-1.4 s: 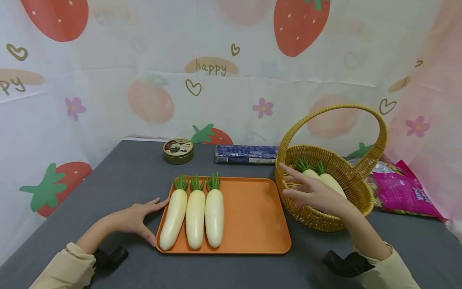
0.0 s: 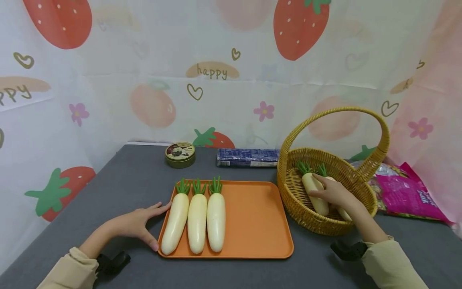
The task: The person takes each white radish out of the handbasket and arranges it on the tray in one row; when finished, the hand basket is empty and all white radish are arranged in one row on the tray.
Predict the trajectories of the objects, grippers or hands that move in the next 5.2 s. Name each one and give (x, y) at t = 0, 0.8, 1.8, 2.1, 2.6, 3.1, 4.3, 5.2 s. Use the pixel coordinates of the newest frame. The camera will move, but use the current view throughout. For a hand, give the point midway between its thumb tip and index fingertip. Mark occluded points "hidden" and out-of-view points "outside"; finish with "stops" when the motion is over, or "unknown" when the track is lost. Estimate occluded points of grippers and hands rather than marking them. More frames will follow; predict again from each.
white radish with green top: (315, 192) (314, 185) (316, 193) (318, 203) (305, 225) (273, 217) (241, 218) (237, 219)
right hand: (302, 180) (304, 172) (308, 175) (307, 182) (293, 200) (264, 197) (234, 199) (229, 201)

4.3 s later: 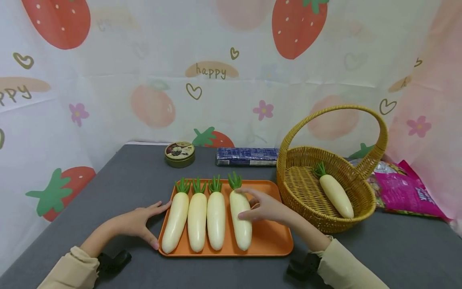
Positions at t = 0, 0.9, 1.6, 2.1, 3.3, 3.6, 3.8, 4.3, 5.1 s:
right hand: (234, 198) (229, 200) (229, 198) (231, 197) (281, 174) (295, 170) (302, 167) (315, 170) (319, 177)

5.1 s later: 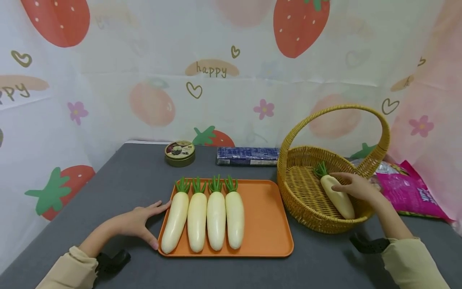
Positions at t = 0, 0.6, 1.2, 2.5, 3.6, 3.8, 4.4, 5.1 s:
white radish with green top: (337, 194) (337, 195) (334, 196) (328, 186) (318, 225) (309, 227) (267, 224) (254, 219)
right hand: (320, 178) (321, 182) (317, 187) (315, 172) (305, 206) (296, 210) (259, 208) (245, 205)

